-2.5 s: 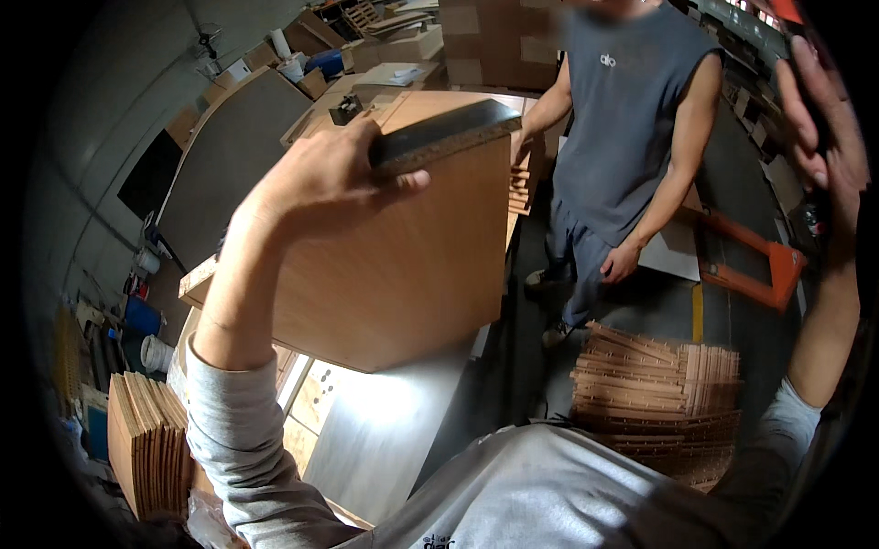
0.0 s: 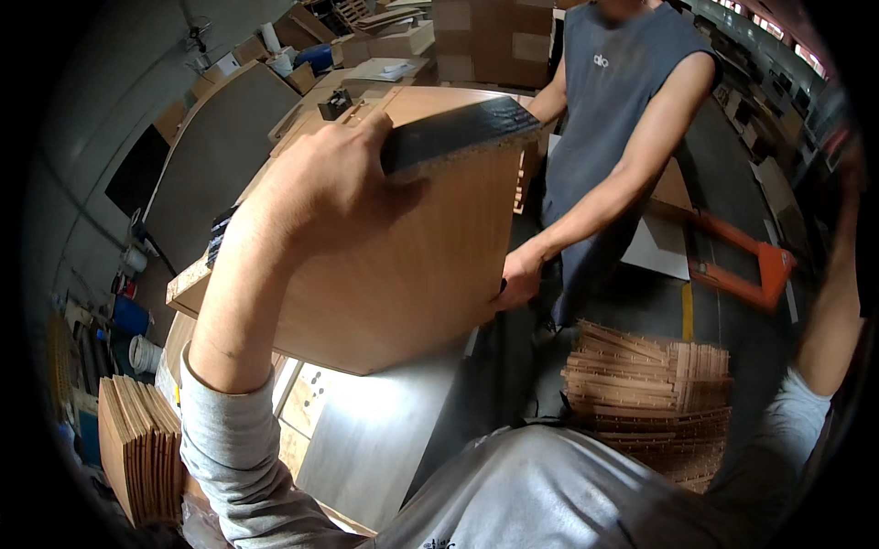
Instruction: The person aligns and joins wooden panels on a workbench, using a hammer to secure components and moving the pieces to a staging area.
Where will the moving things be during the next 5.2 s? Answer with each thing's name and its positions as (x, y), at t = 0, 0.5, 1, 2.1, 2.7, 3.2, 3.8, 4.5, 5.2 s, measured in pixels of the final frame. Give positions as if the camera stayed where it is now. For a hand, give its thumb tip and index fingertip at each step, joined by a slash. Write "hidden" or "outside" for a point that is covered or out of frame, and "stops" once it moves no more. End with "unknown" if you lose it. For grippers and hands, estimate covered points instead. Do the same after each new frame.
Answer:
wooden panel: (391, 261) (387, 265) (379, 264) (360, 292) (363, 289) (392, 279) (398, 270) (365, 229) (434, 263)
flat black tapping block: (446, 137) (436, 142) (395, 133) (307, 445) (333, 442) stops
orange-handled claw hammer: hidden (632, 39) (825, 141) (418, 416) (426, 407) stops
left hand: (409, 188)/(379, 155) (391, 190)/(362, 155) (373, 188)/(330, 162) (328, 447)/(307, 451) (312, 386)/(290, 378) (326, 360)/(313, 350) (293, 354)/(298, 336) (260, 306)/(266, 288) (299, 258)/(317, 259)
right hand: (774, 120)/(746, 32) (711, 75)/(662, 37) unknown

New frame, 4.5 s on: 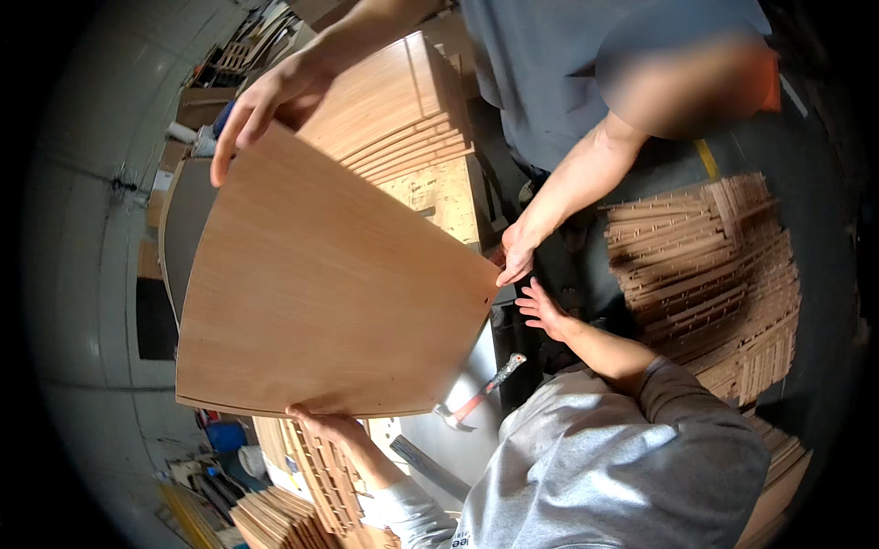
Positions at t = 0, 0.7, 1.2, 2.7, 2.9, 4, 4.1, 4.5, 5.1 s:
wooden panel: (323, 288) (400, 280) (386, 253) (330, 16) (330, 16) hidden hidden hidden hidden
flat black tapping block: (430, 469) (430, 469) (430, 469) (430, 469) (430, 469) (419, 463) (416, 473) (411, 497) (411, 497)
orange-handled claw hammer: (477, 399) (477, 399) (477, 399) (477, 399) (477, 399) (422, 358) stops
left hand: (286, 414)/(286, 387) (297, 340)/(315, 324) (307, 325)/(325, 307) (439, 363)/(448, 362) (453, 386)/(462, 385) (443, 469)/(424, 475) (439, 478)/(420, 483) (424, 473)/(409, 473) (431, 434)/(416, 433)
right hand: (533, 279)/(523, 290) (543, 256)/(520, 262) (525, 193)/(499, 203) (438, 211)/(430, 193) (469, 332)/(459, 321) (451, 347)/(438, 342) (452, 346)/(440, 340) (455, 351)/(443, 344) (452, 356)/(441, 349)

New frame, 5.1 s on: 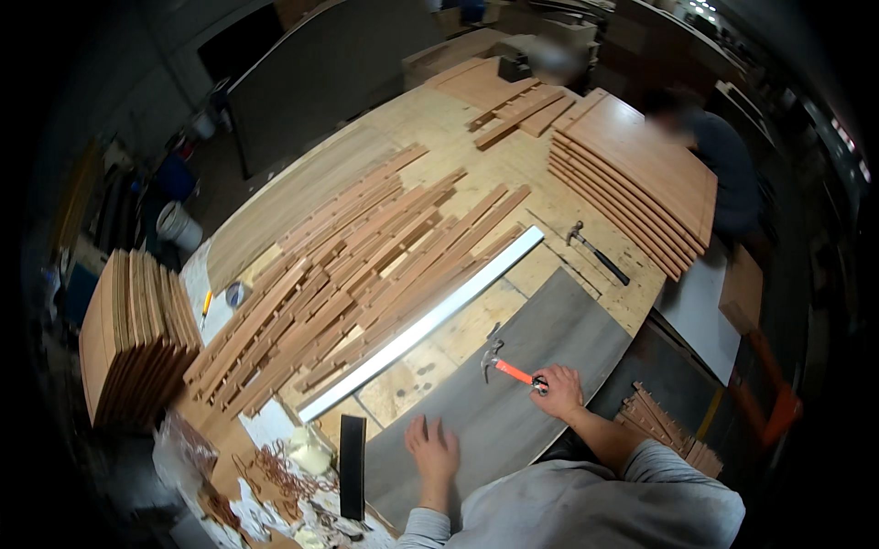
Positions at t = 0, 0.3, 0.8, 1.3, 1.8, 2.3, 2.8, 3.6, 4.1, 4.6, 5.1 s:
orange-handled claw hammer: (515, 372) (514, 374) (495, 372) (500, 404) (489, 389) stops
grooved wooden panel: (643, 165) (643, 165) (643, 165) (637, 163) (622, 166) (607, 195) (598, 250) (624, 292) (627, 294) (603, 283) (598, 275)
left hand: (450, 433)/(438, 420) (450, 435)/(437, 421) (433, 423)/(422, 414) (555, 392)/(537, 382) (635, 241)/(622, 241) (656, 245)/(648, 261) (592, 277)/(579, 293) (678, 317)/(664, 259) (696, 325)/(715, 296) (584, 339)/(567, 316) (555, 347)/(544, 334)
right hand: (539, 390)/(539, 378) (536, 391)/(538, 380) (512, 393)/(512, 384) (695, 246)/(711, 237) (672, 267)/(681, 248) (728, 263)/(726, 257) (692, 271)/(690, 269) (698, 317)/(690, 304) (693, 319)/(688, 308) (715, 300)/(709, 287) (729, 298)/(714, 284)

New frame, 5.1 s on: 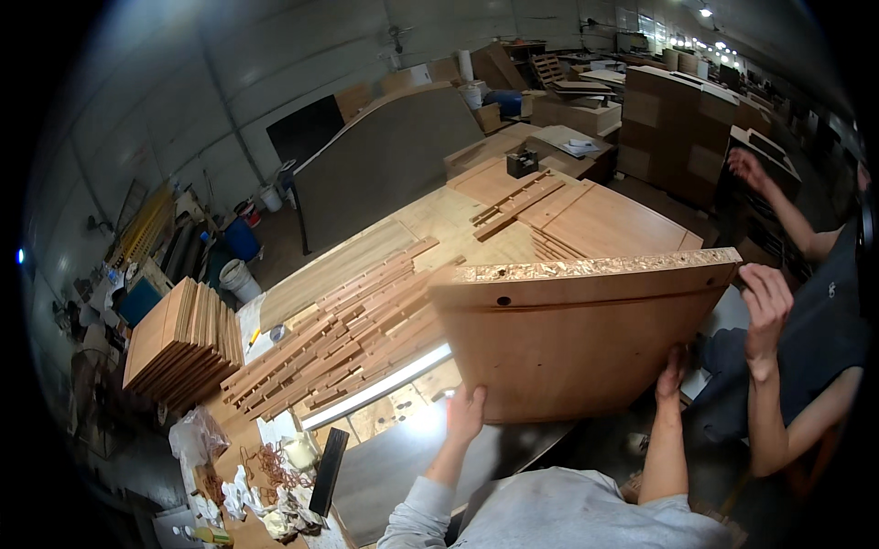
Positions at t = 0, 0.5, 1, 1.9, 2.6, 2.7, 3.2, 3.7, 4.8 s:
grooved wooden panel: (570, 343) (602, 344) (571, 375) (519, 371) (493, 378) (494, 380) (521, 382) (503, 384) (599, 362)
left hand: (482, 386)/(480, 378) (501, 370)/(468, 374) (586, 371)/(551, 363) (499, 378)/(449, 361) (469, 371)/(466, 380) (459, 368)/(459, 382) (376, 415)/(381, 423) (263, 461)/(257, 463) (620, 358)/(610, 342)
right hand: (675, 348)/(665, 337) (671, 382)/(652, 367) (672, 401)/(672, 393) (524, 367)/(526, 343) (524, 369)/(528, 345) (526, 371)/(530, 348) (560, 362)/(552, 342) (539, 359)/(529, 337) (667, 373)/(696, 367)

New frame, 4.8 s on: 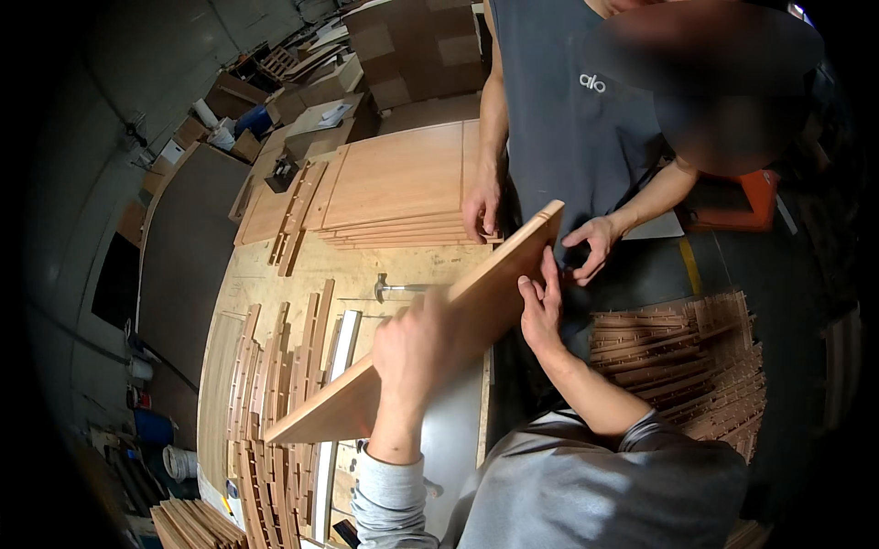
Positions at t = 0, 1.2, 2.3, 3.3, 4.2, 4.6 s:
grooved wooden panel: (439, 329) (440, 331) (441, 340) (426, 390) (497, 400) (504, 369)
thin brown edge trim scrap: hidden (555, 362) (384, 490) hidden hidden hidden
left hand: (452, 314)/(427, 310) (461, 327)/(436, 295) (389, 490)/(391, 491) (331, 488)/(298, 472) (413, 467)/(417, 465) (404, 458)/(393, 444)
right hand: (519, 276)/(546, 244) (545, 345)/(546, 342) (442, 275)/(447, 264) (471, 304)/(479, 282) (598, 340)/(595, 333) (638, 363)/(620, 353)

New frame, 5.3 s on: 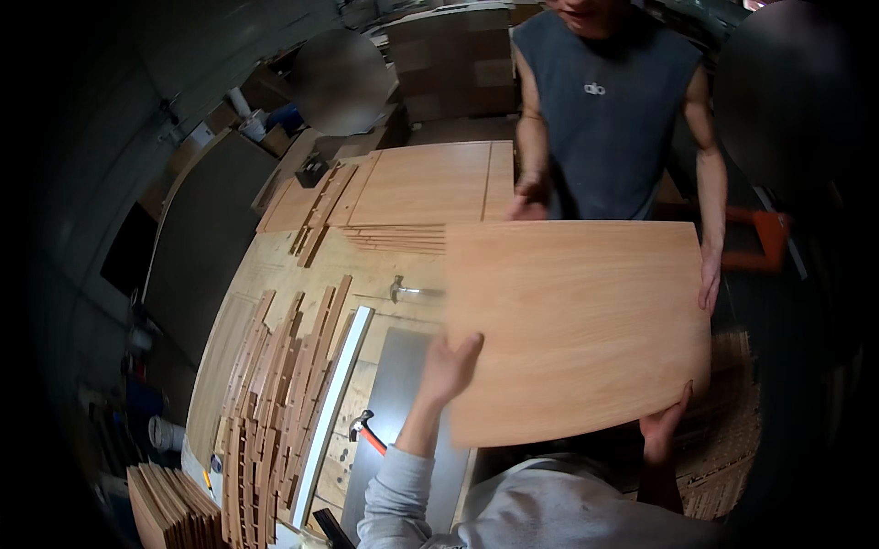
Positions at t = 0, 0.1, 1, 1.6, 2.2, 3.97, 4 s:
grooved wooden panel: (577, 327) (579, 316) (605, 176) (605, 176) hidden hidden hidden
grooved wooden panel: (429, 183) (429, 183) (429, 183) (426, 199) (419, 226) (416, 281) (415, 286)
left hand: (476, 332)/(476, 326) (481, 312)/(481, 308) (458, 332)/(473, 336) (428, 240)/(444, 245) (384, 287)/(387, 296) (352, 365)/(346, 362) (351, 370)/(344, 367)
right hand: (692, 384)/(675, 365) (691, 376)/(672, 358) (538, 249)/(541, 236) (463, 272)/(458, 261) (511, 192)/(501, 198) (531, 304)/(534, 286) (529, 304)/(530, 284)

